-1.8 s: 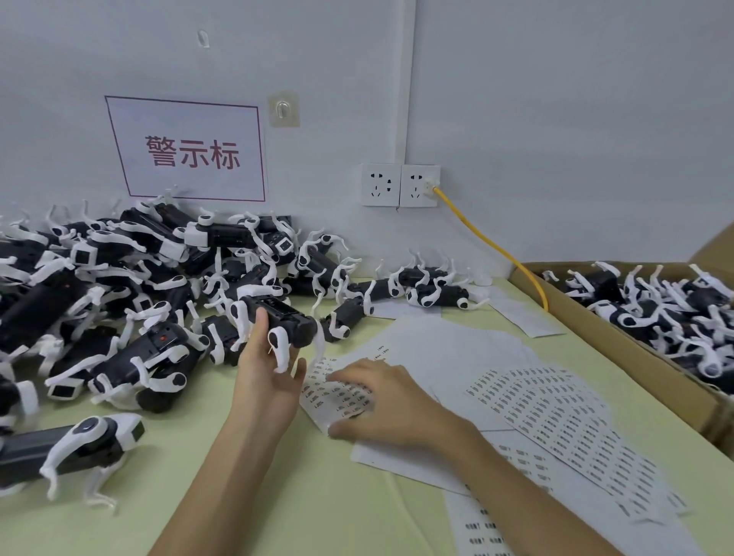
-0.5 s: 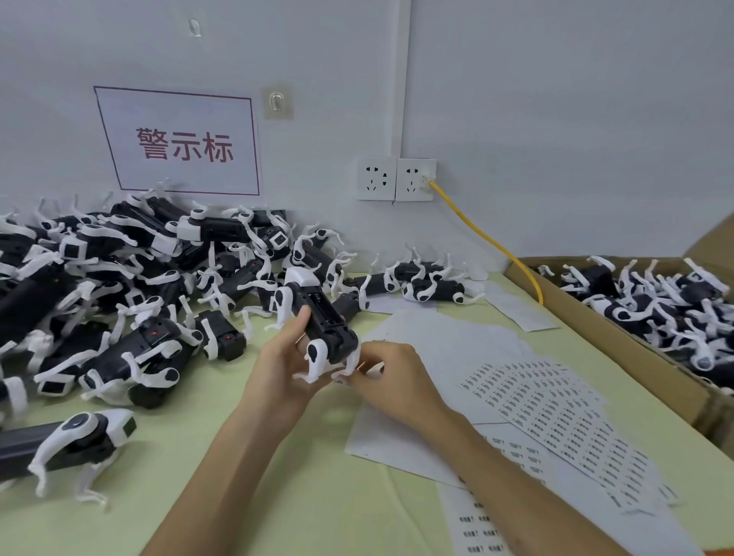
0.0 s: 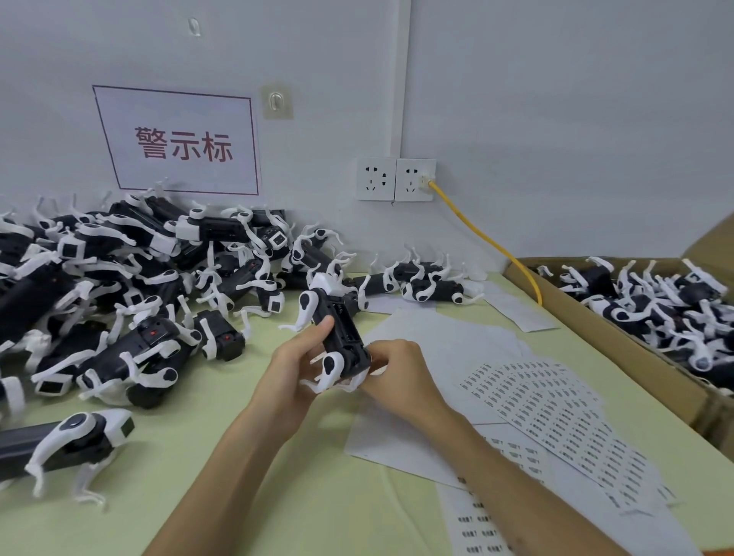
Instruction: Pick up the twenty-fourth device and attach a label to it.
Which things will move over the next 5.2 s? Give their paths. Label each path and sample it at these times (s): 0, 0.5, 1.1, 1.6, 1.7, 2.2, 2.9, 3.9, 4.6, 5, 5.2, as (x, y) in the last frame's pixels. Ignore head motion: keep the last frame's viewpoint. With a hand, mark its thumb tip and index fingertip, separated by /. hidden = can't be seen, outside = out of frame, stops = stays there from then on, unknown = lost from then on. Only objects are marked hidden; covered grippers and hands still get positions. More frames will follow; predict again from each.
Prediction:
black and white toy robot dog: (336, 329) (334, 330) (334, 332) (334, 331) (334, 331) (331, 330) (280, 311) (301, 323) stops
small sheet of printed labels: (373, 371) hidden hidden hidden hidden hidden (335, 384) stops
left hand: (336, 320)/(344, 324) (333, 316)/(338, 305) (334, 320)/(346, 332) (332, 320)/(346, 333) (334, 320)/(347, 329) (327, 319)/(338, 327) (269, 300)/(290, 306) (291, 309)/(313, 322) (290, 306)/(323, 315) stops
right hand: (346, 371)/(359, 378) (354, 375)/(348, 380) (352, 372)/(348, 381) (348, 376)/(342, 377) (349, 377)/(341, 377) (354, 372)/(347, 380) (359, 350)/(359, 360) (350, 359)/(348, 367) (345, 358)/(341, 362) (348, 355)/(344, 356) (349, 352)/(345, 352)

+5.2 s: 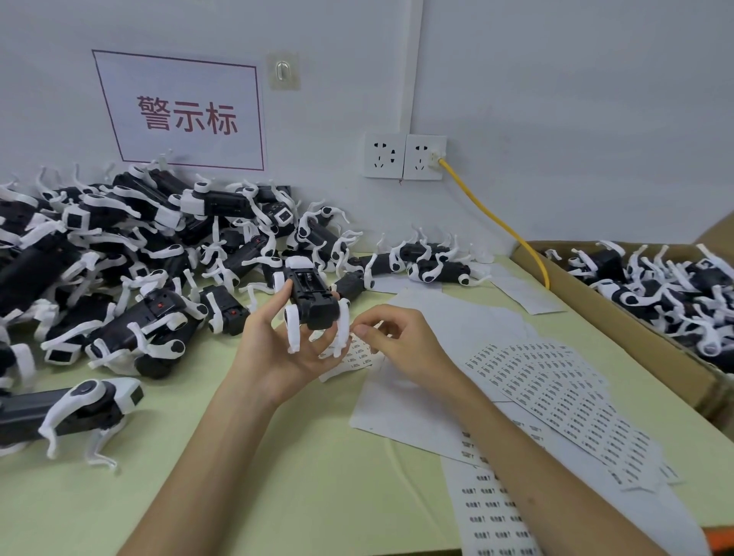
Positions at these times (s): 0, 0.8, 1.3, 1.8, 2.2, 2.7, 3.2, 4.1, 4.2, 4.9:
black and white toy robot dog: (311, 296) (317, 294) (337, 297) (346, 300) (342, 301) (303, 287) (307, 278) stops
tiny white label sticker: hidden hidden hidden hidden hidden (341, 285) (325, 287) stops
left hand: (297, 283)/(327, 291) (308, 281)/(334, 293) (327, 286)/(354, 292) (338, 293)/(359, 303) (342, 292)/(356, 298) (305, 289)/(313, 290) (322, 290)/(328, 284) (327, 291)/(327, 292) (328, 293)/(327, 293) (324, 295)/(309, 303)
right hand: (355, 329)/(351, 328) (358, 326)/(358, 340) (361, 345)/(356, 346) (363, 341)/(356, 342) (371, 328)/(369, 331) (364, 316)/(338, 292) (346, 329)/(322, 292) (344, 332)/(320, 294) (344, 333)/(319, 295) (340, 337)/(317, 297)

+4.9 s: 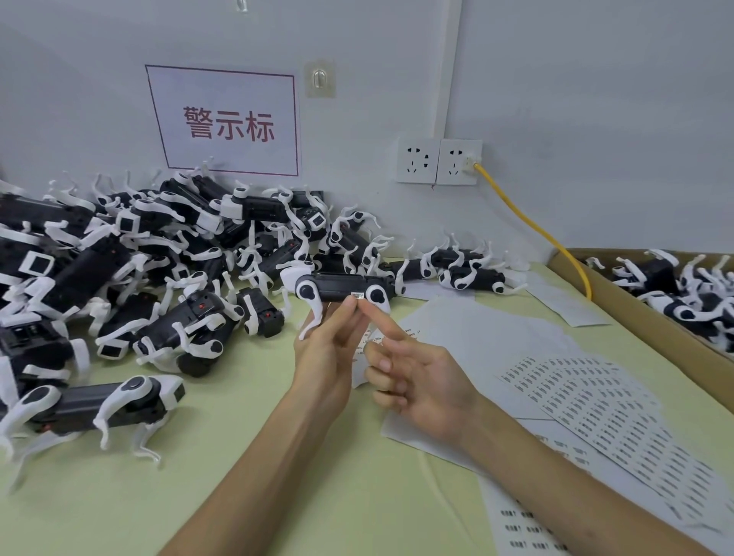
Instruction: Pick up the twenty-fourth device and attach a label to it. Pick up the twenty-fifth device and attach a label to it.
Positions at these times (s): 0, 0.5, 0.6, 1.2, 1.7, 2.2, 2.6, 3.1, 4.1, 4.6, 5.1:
black and white toy robot dog: (339, 287) (334, 291) (332, 292) (318, 296) (346, 287) (360, 290) (398, 303) outside hidden hidden hidden
black and white toy robot dog: (260, 312) (260, 312) (260, 312) (260, 312) (260, 312) (260, 312) (260, 312) (260, 312) (283, 301) (372, 338) (412, 273)
left hand: (359, 301)/(344, 308) (348, 301)/(342, 314) (344, 301)/(338, 316) (338, 297)/(332, 310) (357, 298)/(362, 310) (368, 300)/(373, 302) (386, 329)/(399, 327) (305, 313)/(296, 292) (308, 316)/(327, 316) (401, 363)/(424, 364) (390, 348)/(422, 352)
right hand: (375, 344)/(352, 303) (369, 342)/(347, 307) (369, 342)/(345, 308) (400, 326)/(370, 299) (375, 324)/(379, 290) (373, 331)/(384, 297) (426, 299)/(417, 315) (577, 271)/(546, 262) (462, 290)/(445, 297) (416, 301)/(387, 338) (428, 307)/(424, 280)

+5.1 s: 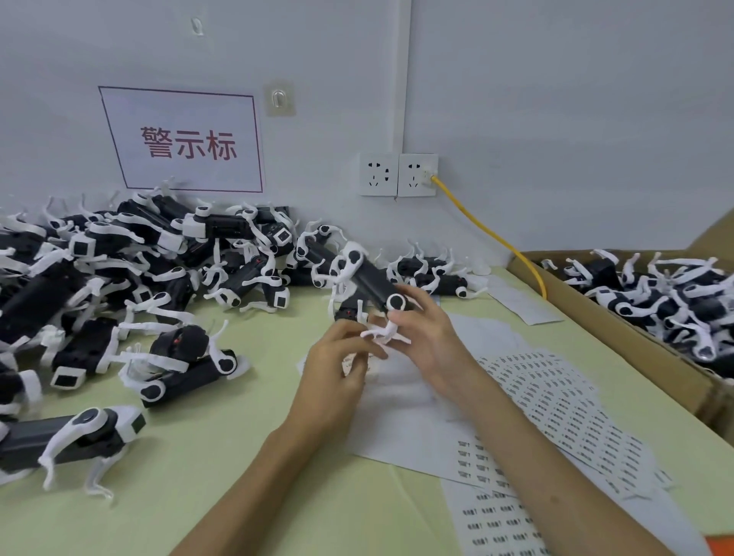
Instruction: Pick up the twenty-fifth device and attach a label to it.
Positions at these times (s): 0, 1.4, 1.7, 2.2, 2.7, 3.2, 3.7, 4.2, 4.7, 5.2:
black and white toy robot dog: (372, 283) (373, 337) (360, 322) (293, 310) (273, 314) (308, 317) (317, 321) (333, 329) (331, 327) (327, 331)
small sheet of printed labels: (350, 369) (350, 369) (350, 369) (350, 369) (335, 362) (343, 361) (343, 365) (341, 372) (340, 378) (339, 384)
left hand: (356, 357)/(386, 358) (376, 339)/(381, 354) (365, 325)/(372, 342) (283, 298)/(308, 310) (256, 302)/(290, 319) (301, 304)/(326, 317) (309, 304)/(336, 334) (323, 305)/(342, 302) (316, 304)/(343, 310) (315, 308)/(343, 316)
right hand: (389, 315)/(385, 289) (375, 306)/(389, 329) (374, 316)/(366, 320) (360, 350)/(360, 324) (337, 382)/(338, 351) (353, 370)/(341, 361) (348, 367)/(336, 368) (341, 372)/(351, 377) (351, 370)/(350, 382) (349, 379)/(346, 386)

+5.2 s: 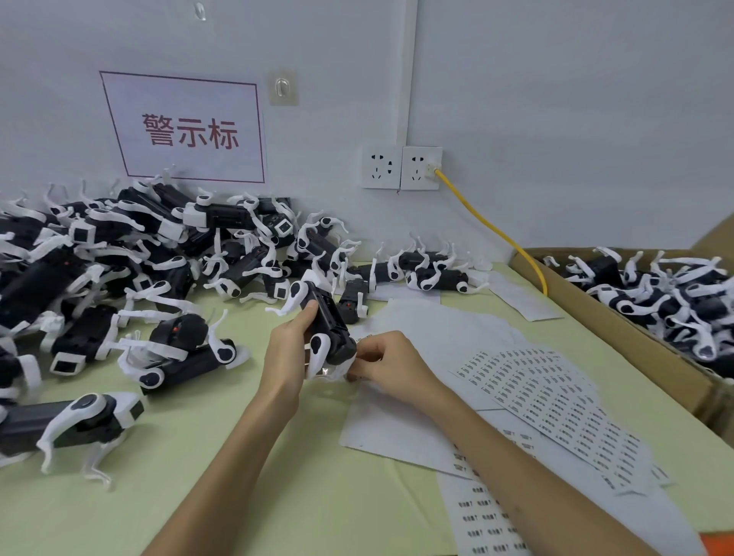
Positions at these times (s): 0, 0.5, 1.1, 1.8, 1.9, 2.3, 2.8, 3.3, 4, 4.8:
black and white toy robot dog: (327, 322) (320, 319) (315, 320) (304, 319) (303, 321) (300, 319) (309, 317) (319, 323) (283, 307) (295, 305)
left hand: (315, 299)/(343, 308) (310, 300)/(332, 306) (306, 307)/(320, 318) (295, 306)/(316, 331) (293, 307)/(315, 332) (294, 305)/(317, 333) (303, 301)/(326, 326) (307, 305)/(328, 317) (269, 293)/(293, 305) (285, 290)/(321, 293)
right hand: (348, 371)/(345, 378) (340, 368)/(337, 372) (336, 372)/(333, 372) (345, 360)/(342, 368) (350, 359)/(340, 364) (335, 376)/(335, 367) (333, 379)/(332, 374) (328, 375)/(336, 378) (350, 350)/(348, 356) (349, 336)/(348, 349)

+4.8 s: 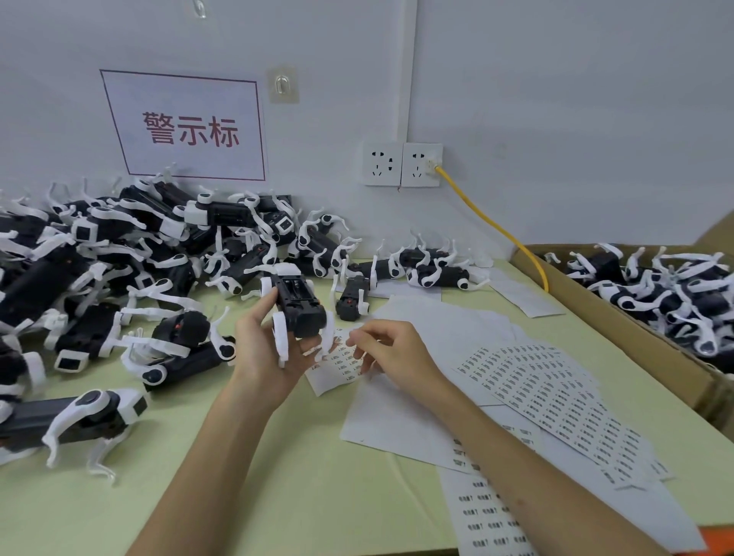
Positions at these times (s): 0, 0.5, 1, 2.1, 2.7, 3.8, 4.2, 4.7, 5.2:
black and white toy robot dog: (296, 303) (315, 300) (324, 301) (311, 288) (315, 287) (310, 290) (309, 291) (306, 289) (279, 290)
tiny white label sticker: hidden hidden hidden (336, 295) (329, 294) (324, 298) (322, 299) (321, 298) hidden
left hand: (286, 287)/(322, 290) (299, 285)/(334, 291) (302, 286)/(341, 294) (309, 296)/(322, 295) (325, 300)/(333, 302) (322, 302)/(325, 302) (322, 302)/(316, 313) (317, 300)/(316, 311) (295, 297)/(291, 306)
right hand: (350, 333)/(349, 345) (350, 334)/(353, 339) (353, 332)/(355, 337) (359, 322)/(330, 301) (345, 339)/(320, 302) stops

